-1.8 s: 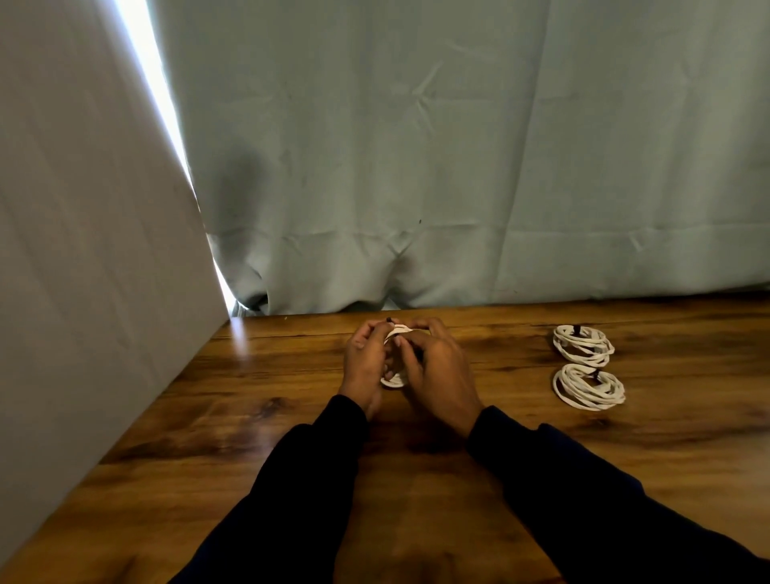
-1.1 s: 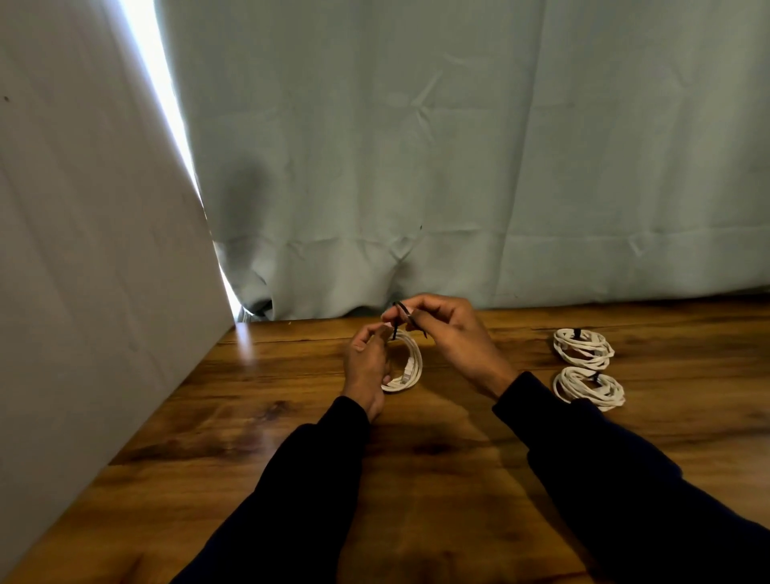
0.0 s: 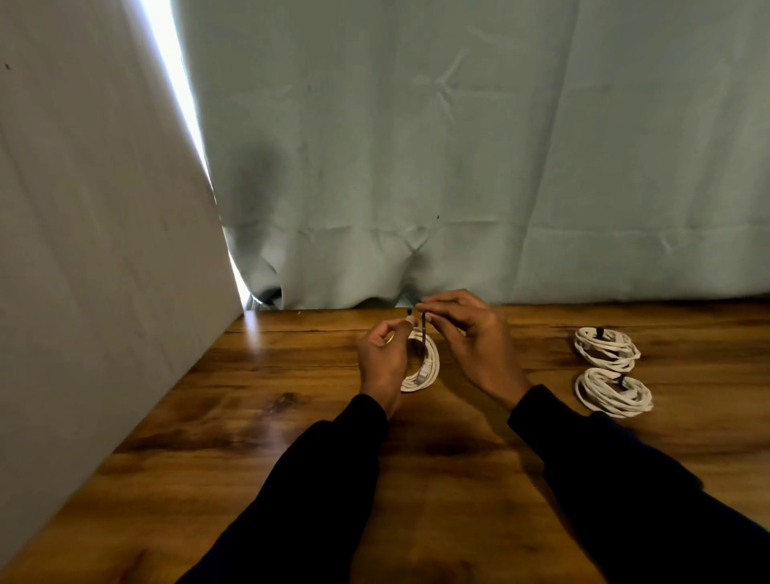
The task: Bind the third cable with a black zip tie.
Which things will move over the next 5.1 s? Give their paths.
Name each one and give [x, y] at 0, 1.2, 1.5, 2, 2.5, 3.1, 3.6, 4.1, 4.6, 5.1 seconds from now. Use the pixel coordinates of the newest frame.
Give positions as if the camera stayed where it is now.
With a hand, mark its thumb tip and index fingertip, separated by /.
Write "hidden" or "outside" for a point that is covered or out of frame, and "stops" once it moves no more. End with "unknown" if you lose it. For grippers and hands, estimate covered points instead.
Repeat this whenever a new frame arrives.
coiled white network cable: [415, 361] [418, 363] [418, 362] [421, 363] [423, 365] [423, 364] [422, 364] [424, 363] [426, 363] [431, 372]
black zip tie: [422, 323] [429, 342] [434, 340] [452, 338] [452, 338] [444, 343] [441, 344] [449, 343] [448, 345] [425, 338]
left hand: [410, 320]/[416, 324] [415, 322]/[421, 330] [420, 319]/[422, 327] [423, 323]/[425, 334] [425, 324]/[426, 335] [424, 323]/[425, 334] [424, 319]/[427, 317] [427, 323]/[431, 320] [429, 323]/[435, 320] [437, 329]/[443, 335]
right hand: [431, 315]/[420, 303] [433, 330]/[426, 317] [438, 323]/[429, 313] [446, 318]/[444, 306] [447, 320]/[442, 310] [441, 325]/[434, 316] [442, 327]/[436, 316] [442, 329]/[443, 318] [443, 326]/[442, 316] [439, 313]/[432, 322]

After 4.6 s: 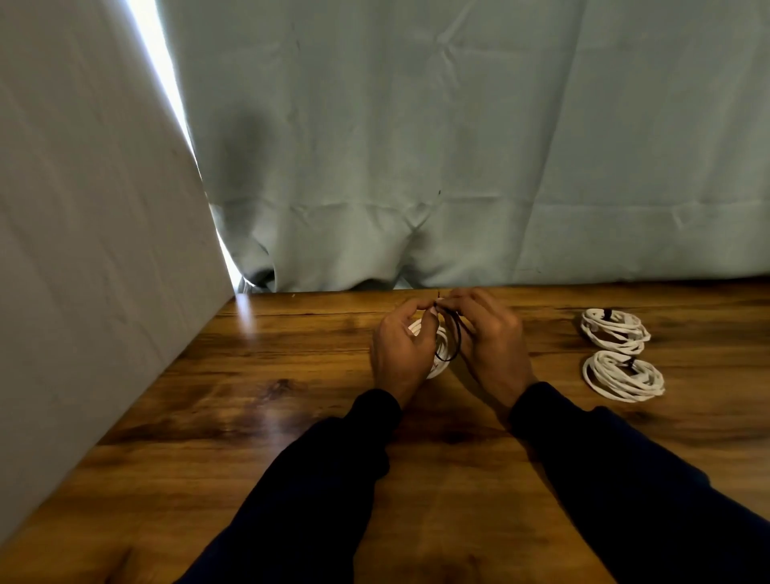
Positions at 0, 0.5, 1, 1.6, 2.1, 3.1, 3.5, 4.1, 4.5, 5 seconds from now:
coiled white network cable: [427, 348] [433, 358] [439, 308] [462, 237] [466, 240] [479, 232] [480, 220] [472, 217] [470, 212] [476, 218]
black zip tie: [451, 330] [426, 322] [445, 250] [487, 141] [479, 149] [504, 145] [517, 134] [476, 148] [501, 139] [492, 152]
left hand: [431, 307]/[437, 303] [439, 312]/[445, 318] [442, 264]/[453, 268] [463, 172]/[475, 176] [468, 175]/[482, 183] [472, 167]/[499, 195] [491, 165]/[502, 175] [471, 160]/[479, 172] [479, 156]/[477, 150] [487, 171]/[499, 169]
right hand: [446, 310]/[445, 299] [442, 295]/[434, 305] [449, 234]/[454, 243] [516, 105]/[510, 115] [490, 130]/[478, 152] [520, 118]/[523, 135] [492, 135]/[483, 166] [481, 116]/[488, 138] [489, 109]/[496, 127] [496, 121]/[501, 142]

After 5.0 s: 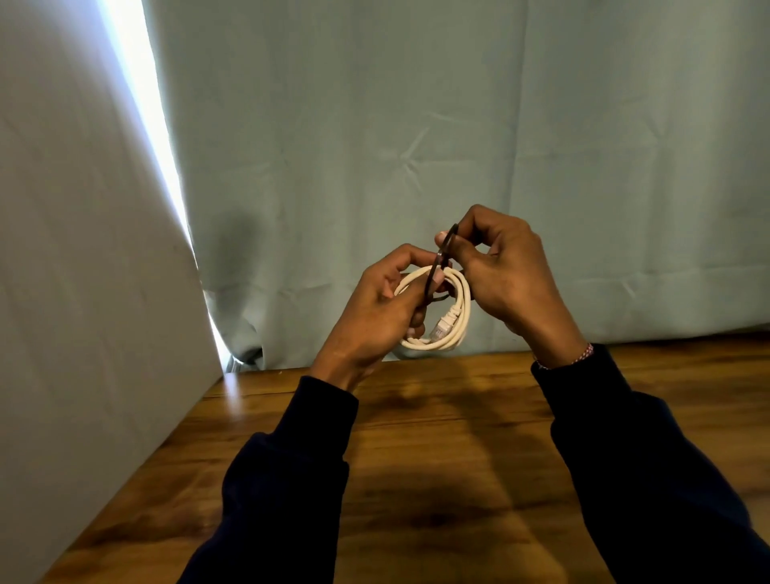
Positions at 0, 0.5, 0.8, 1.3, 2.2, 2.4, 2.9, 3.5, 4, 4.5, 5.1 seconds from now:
coiled white network cable: [433, 308] [429, 307] [425, 304] [410, 289] [402, 288] [397, 288] [412, 294] [422, 296] [420, 294] [423, 295] [409, 283]
black zip tie: [443, 253] [438, 257] [415, 255] [438, 266] [421, 299] [421, 302] [421, 302] [424, 302] [434, 237] [441, 254] [432, 258]
left hand: [437, 270]/[448, 268] [431, 269]/[436, 261] [425, 264]/[429, 260] [404, 248]/[403, 260] [401, 250]/[407, 258] [398, 250]/[405, 257] [414, 256]/[419, 261] [430, 259]/[428, 263] [421, 257]/[423, 262] [424, 257]/[430, 260] [392, 246]/[400, 254]
right hand: [443, 230]/[449, 245] [437, 227]/[448, 243] [425, 232]/[436, 246] [411, 250]/[412, 246] [407, 280]/[403, 265] [413, 291]/[390, 267] [414, 276]/[430, 235] [429, 270]/[419, 255] [436, 236]/[458, 212] [440, 230]/[441, 228] [407, 248]/[403, 235]

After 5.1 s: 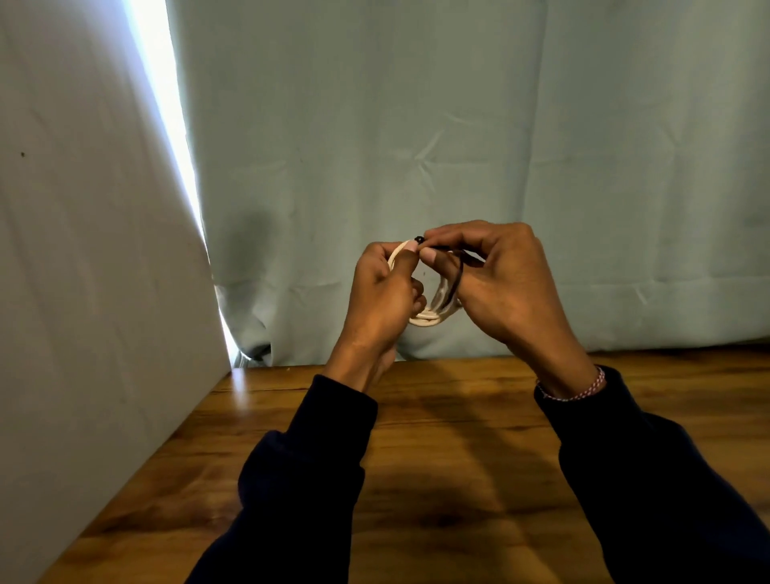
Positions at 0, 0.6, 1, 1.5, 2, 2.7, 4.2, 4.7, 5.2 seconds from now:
coiled white network cable: [423, 283] [418, 282] [421, 285] [443, 292] [433, 290] [425, 304] [427, 305] [439, 309] [427, 299]
black zip tie: [449, 259] [437, 266] [424, 246] [445, 254] [441, 252] [430, 252] [445, 264] [456, 267] [437, 261]
left hand: [409, 246]/[415, 254] [412, 245]/[422, 254] [416, 248]/[427, 253] [429, 259]/[443, 260] [428, 259]/[429, 237] [420, 276]/[413, 240] [426, 268]/[437, 261] [434, 272]/[445, 268] [420, 257]/[424, 256]
right hand: [424, 248]/[421, 235] [424, 259]/[413, 244] [425, 259]/[448, 233] [436, 265]/[448, 240] [434, 258]/[440, 240] [427, 271]/[430, 252] [452, 244]/[451, 242] [464, 238]/[469, 240] [445, 245]/[442, 243]

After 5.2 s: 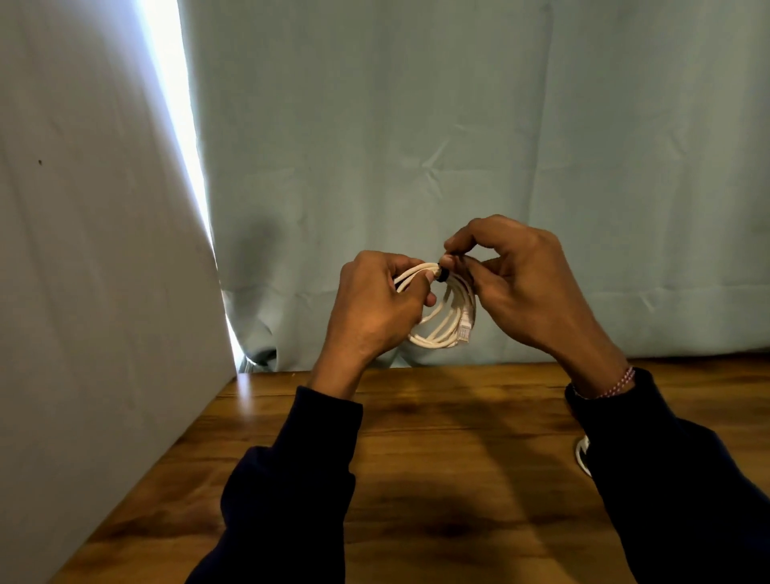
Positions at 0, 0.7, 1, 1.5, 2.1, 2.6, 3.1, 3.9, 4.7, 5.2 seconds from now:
coiled white network cable: [436, 306] [432, 303] [424, 303] [426, 302] [431, 301] [421, 297] [428, 302] [414, 295] [427, 306] [424, 304]
black zip tie: [446, 269] [444, 273] [440, 280] [436, 280] [447, 266] [434, 264] [443, 261] [425, 258] [443, 272] [438, 270]
left hand: [429, 265]/[433, 263] [427, 267]/[435, 265] [431, 268]/[430, 271] [433, 267]/[432, 265] [437, 268]/[438, 264] [424, 264]/[429, 265] [430, 272]/[442, 268] [414, 266]/[427, 268] [433, 270]/[438, 266] [427, 269]/[435, 266]
right hand: [455, 253]/[452, 250] [448, 288]/[448, 289] [444, 291]/[434, 287] [433, 296]/[448, 248] [432, 276]/[465, 239] [454, 267]/[448, 255] [458, 238]/[456, 236] [454, 262]/[442, 247] [457, 270]/[449, 261] [460, 271]/[448, 261]

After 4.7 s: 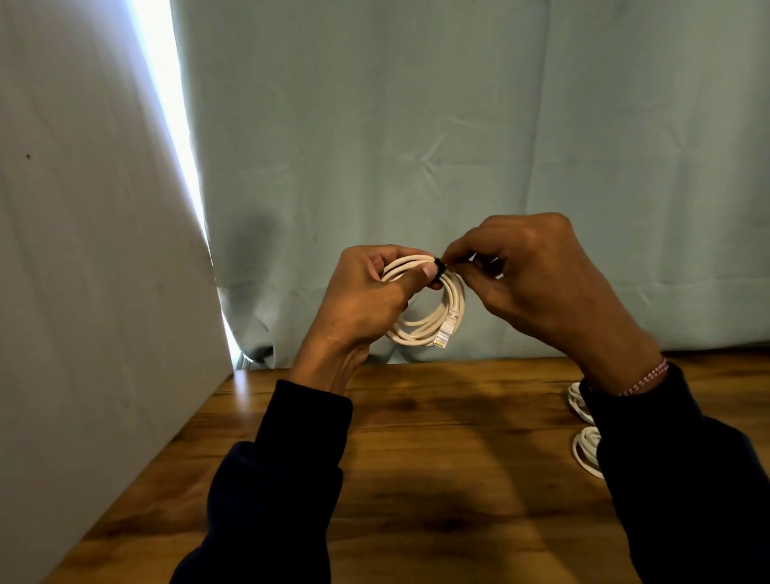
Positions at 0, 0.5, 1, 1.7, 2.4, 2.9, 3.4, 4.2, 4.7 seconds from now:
coiled white network cable: [423, 301] [420, 299] [426, 306] [433, 301] [437, 308] [438, 304] [427, 286] [413, 279] [418, 282]
black zip tie: [439, 266] [434, 264] [447, 272] [455, 265] [460, 274] [458, 271] [446, 257] [427, 252] [427, 257]
left hand: [429, 264]/[434, 260] [423, 264]/[431, 261] [440, 270]/[445, 263] [443, 268]/[447, 254] [449, 278]/[458, 259] [448, 273]/[447, 259] [432, 254]/[428, 253] [422, 251]/[429, 268] [421, 262]/[424, 269]
right hand: [453, 265]/[445, 255] [456, 265]/[443, 256] [455, 273]/[462, 237] [470, 267]/[479, 219] [470, 276]/[459, 275] [467, 277]/[460, 282] [446, 280]/[447, 260] [426, 266]/[434, 230] [431, 268]/[438, 233]

